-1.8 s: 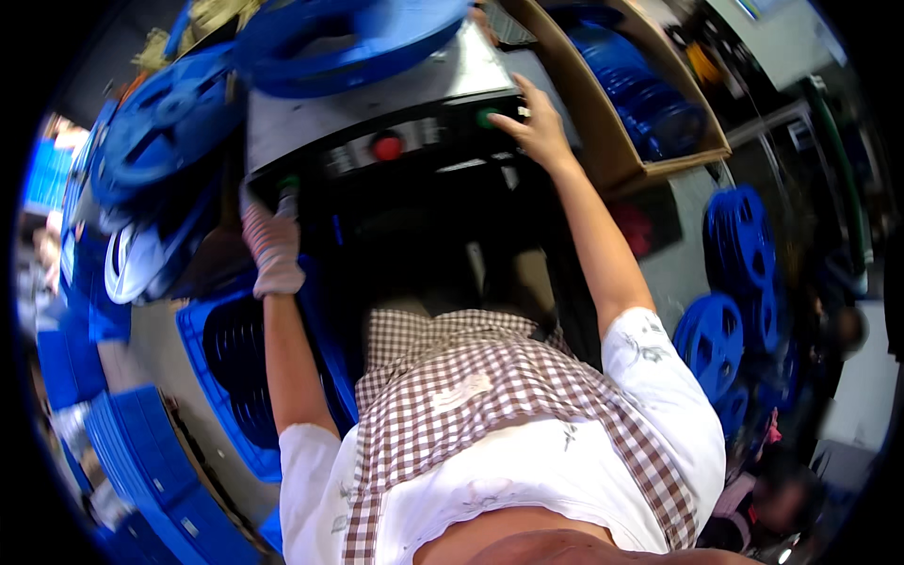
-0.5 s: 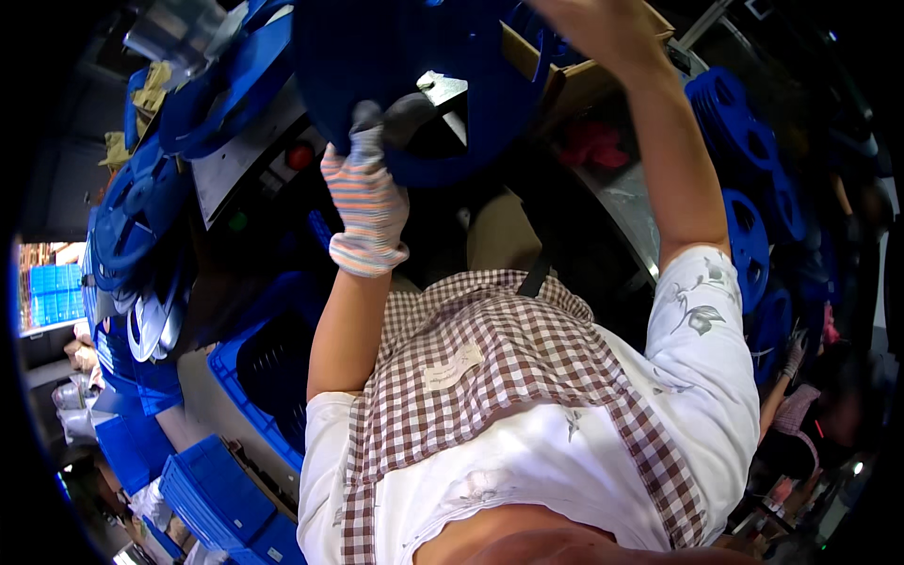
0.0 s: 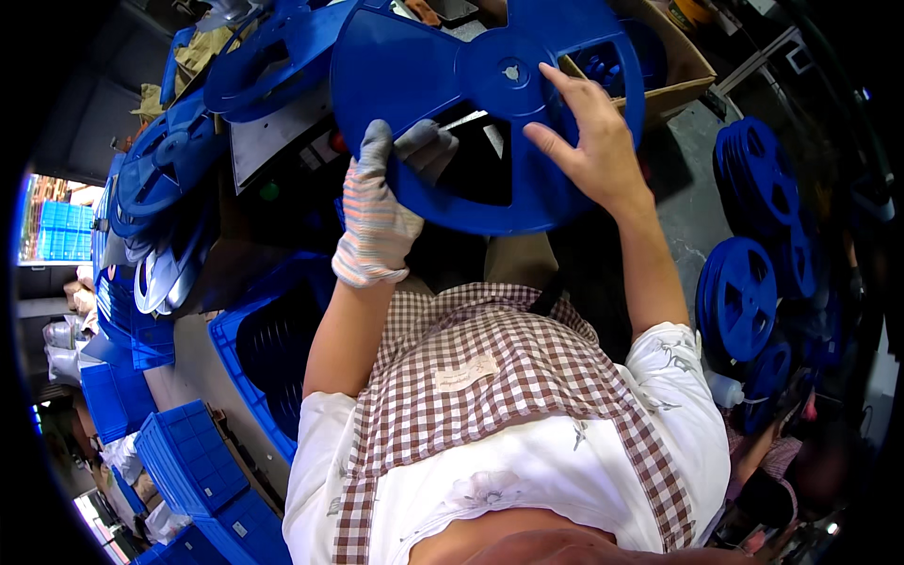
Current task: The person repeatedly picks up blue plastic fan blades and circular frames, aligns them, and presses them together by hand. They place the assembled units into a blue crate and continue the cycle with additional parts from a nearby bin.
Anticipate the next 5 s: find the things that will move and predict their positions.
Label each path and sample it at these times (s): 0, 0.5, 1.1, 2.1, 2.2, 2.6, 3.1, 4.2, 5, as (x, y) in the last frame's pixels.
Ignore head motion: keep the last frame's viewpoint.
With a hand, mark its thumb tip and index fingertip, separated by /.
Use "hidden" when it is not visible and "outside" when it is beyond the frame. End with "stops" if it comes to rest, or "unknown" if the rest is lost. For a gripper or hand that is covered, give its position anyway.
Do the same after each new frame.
assembled blue plastic reel: (275, 59) (275, 59) (273, 79) (264, 390) (263, 383) (304, 344) (349, 320) hidden hidden
blue spoked plastic disc: (494, 92) (514, 141) (642, 35) hidden hidden hidden hidden (636, 48) (715, 111)
blue spoked plastic disc: (167, 155) (167, 155) (167, 155) (167, 155) (167, 155) (167, 155) (167, 155) (167, 155) (139, 161)
left hand: (370, 124)/(412, 124) (364, 96)/(392, 84) (197, 109)/(196, 88) (252, 406)/(246, 396) (272, 414)/(260, 400) (324, 362)/(309, 352) (355, 358)/(339, 338) (178, 205)/(171, 180) (151, 185)/(141, 170)
right hand: (534, 132)/(549, 63) (612, 170)/(554, 117) (649, 45)/(664, 26) (261, 317)/(250, 312) (263, 318)/(252, 314) (289, 286)/(282, 283) (320, 275)/(318, 276) (650, 66)/(656, 35) (699, 162)/(701, 133)

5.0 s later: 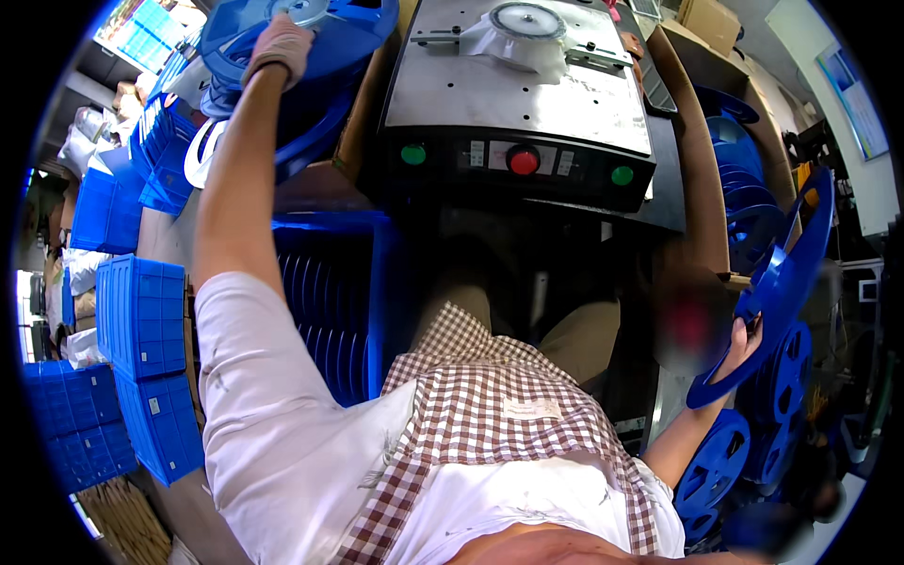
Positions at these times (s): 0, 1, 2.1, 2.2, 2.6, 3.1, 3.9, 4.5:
blue spoked plastic disc: (773, 290) (519, 301) (539, 291) (537, 291) (554, 284) (540, 210) (544, 37) (549, 32)
blue spoked plastic disc: (299, 25) (424, 270) (430, 278) (429, 278) (438, 287) (494, 271) (538, 75) (547, 72)
left hand: (297, 54)/(295, 34) (469, 282)/(502, 240) (481, 304)/(476, 235) (483, 303)/(477, 234) (490, 302)/(478, 234) (476, 243)/(497, 205) (454, 82)/(470, 64) (436, 144)/(391, 113)
right hand: (740, 319)/(754, 298) (528, 328)/(554, 252) (531, 286)/(535, 218) (528, 290)/(533, 223) (525, 289)/(533, 218) (606, 246)/(601, 154) (557, 29)/(564, 2) (639, 181)/(673, 154)

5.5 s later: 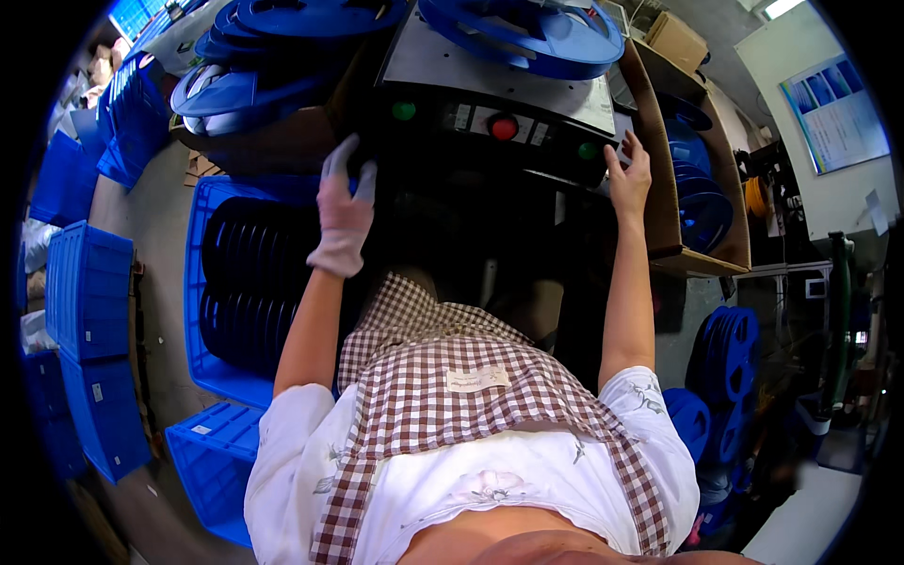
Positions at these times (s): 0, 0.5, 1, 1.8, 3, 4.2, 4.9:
blue spoked plastic disc: (523, 21) (529, 31) (519, 10) (595, 91) hidden hidden hidden
blue spoked plastic disc: (518, 49) (514, 49) (511, 31) (578, 129) hidden hidden hidden
left hand: (371, 168)/(353, 143) (325, 296)/(326, 283) (321, 312)/(324, 295) (328, 285)/(338, 269) (287, 276)/(290, 264) (274, 333)/(261, 324) (243, 272)/(224, 271)
right hand: (605, 145)/(626, 130) (550, 62)/(552, 38) (546, 35)/(537, 16) (779, 179)/(758, 148) (399, 221)/(398, 209) (420, 229)/(411, 217) (437, 238)/(430, 224)

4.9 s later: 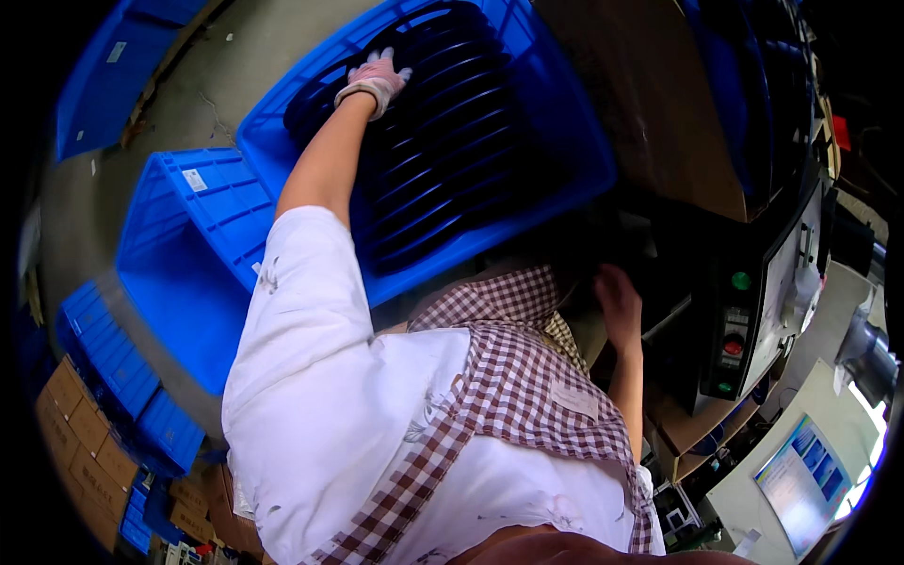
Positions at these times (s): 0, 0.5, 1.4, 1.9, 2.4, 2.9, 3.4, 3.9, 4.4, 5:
blue crate of reels: (431, 141) (432, 133) (361, 82) (387, 57) stops
blue spoked plastic disc: hidden hidden (808, 119) (808, 119) (780, 107) hidden hidden hidden hidden outside
left hand: (410, 71)/(392, 48) (399, 269)/(403, 239) (330, 219)/(319, 190) (431, 250)/(427, 237) (336, 178)/(336, 173) (443, 119)/(439, 115) (422, 8)/outside outside (486, 141)/(479, 137) outside
right hand: (602, 278)/(606, 260) (590, 160)/(593, 155) (512, 171)/(506, 161) (746, 136)/(741, 117) (767, 135)/(769, 142) unknown

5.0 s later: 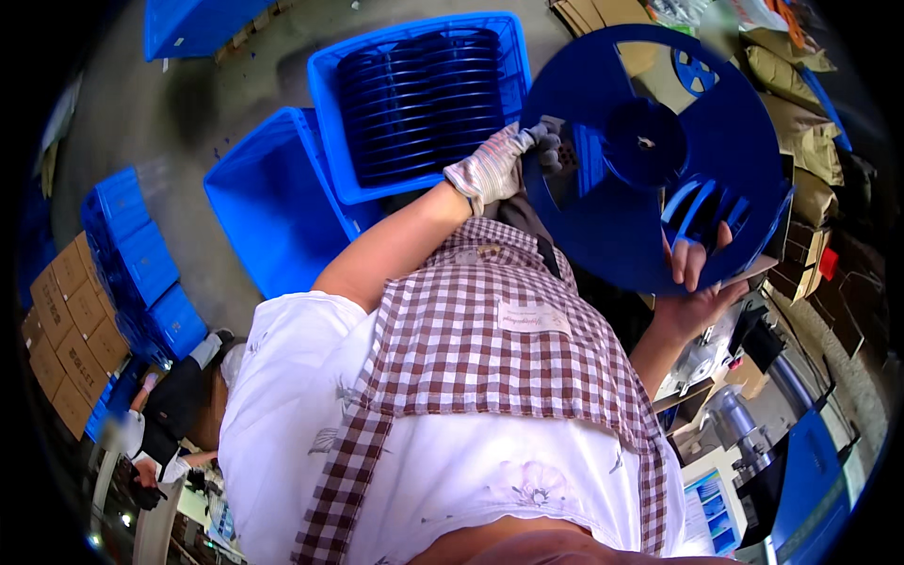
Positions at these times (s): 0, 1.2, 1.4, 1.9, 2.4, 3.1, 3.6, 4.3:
blue spoked plastic disc: (650, 155) (578, 435) (597, 419) (611, 413) (622, 391) (578, 429) (614, 411) (581, 445)
blue spoked plastic disc: hidden (678, 202) (678, 202) (678, 202) (678, 202) (676, 194) (679, 169) (608, 471)
left hand: (534, 131)/(544, 131) (576, 311)/(583, 314) (607, 298)/(609, 298) (607, 307)/(608, 303) (632, 366)/(622, 361) (670, 191)/(682, 164) (672, 161)/(699, 136) (627, 409)/(630, 441)
right hand: (745, 283)/(721, 222) (561, 422)/(566, 412) (581, 409)/(587, 429) (597, 407)/(600, 420) (585, 399)/(613, 405) (558, 417)/(565, 413) (589, 403)/(612, 417) (599, 440)/(614, 409)

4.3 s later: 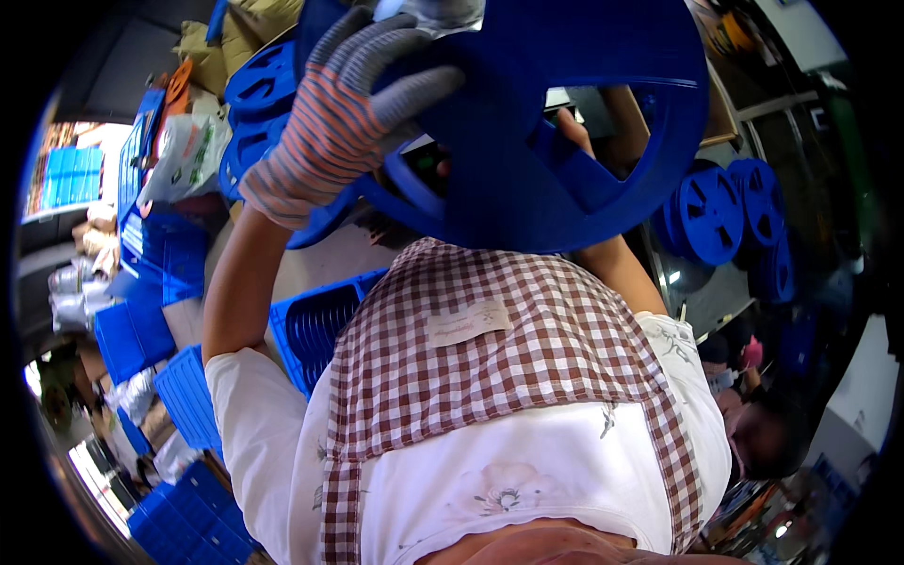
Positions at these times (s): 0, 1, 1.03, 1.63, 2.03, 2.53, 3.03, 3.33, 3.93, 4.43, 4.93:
blue spoked plastic disc: (572, 148) (454, 87) (471, 87) (433, 78) (452, 55) (460, 59) (387, 118) (461, 134) (476, 94) (456, 67) (456, 71)
blue spoked plastic disc: (473, 106) (251, 176) (242, 175) (270, 155) (334, 124) (344, 120) (323, 179) (434, 177) (459, 130) (450, 98) (451, 101)
left hand: (408, 105)/(458, 61) (367, 159)/(325, 100) (362, 159)/(321, 102) (341, 126)/(310, 78) (376, 132)/(330, 92) (372, 112)/(366, 77) (403, 140)/(418, 122) (444, 168)/(447, 149) (421, 159)/(422, 142) (368, 109)/(377, 88) (376, 136)/(378, 130)
right hand: (571, 105)/(494, 99) (393, 101)/(399, 33) (390, 101)/(400, 32) (376, 85)/(384, 37) (388, 96)/(379, 39) (401, 100)/(394, 39) (425, 128)/(417, 50) (489, 153)/(470, 105) (495, 102)/(470, 65) (459, 68)/(471, 42) (466, 69)/(479, 42)

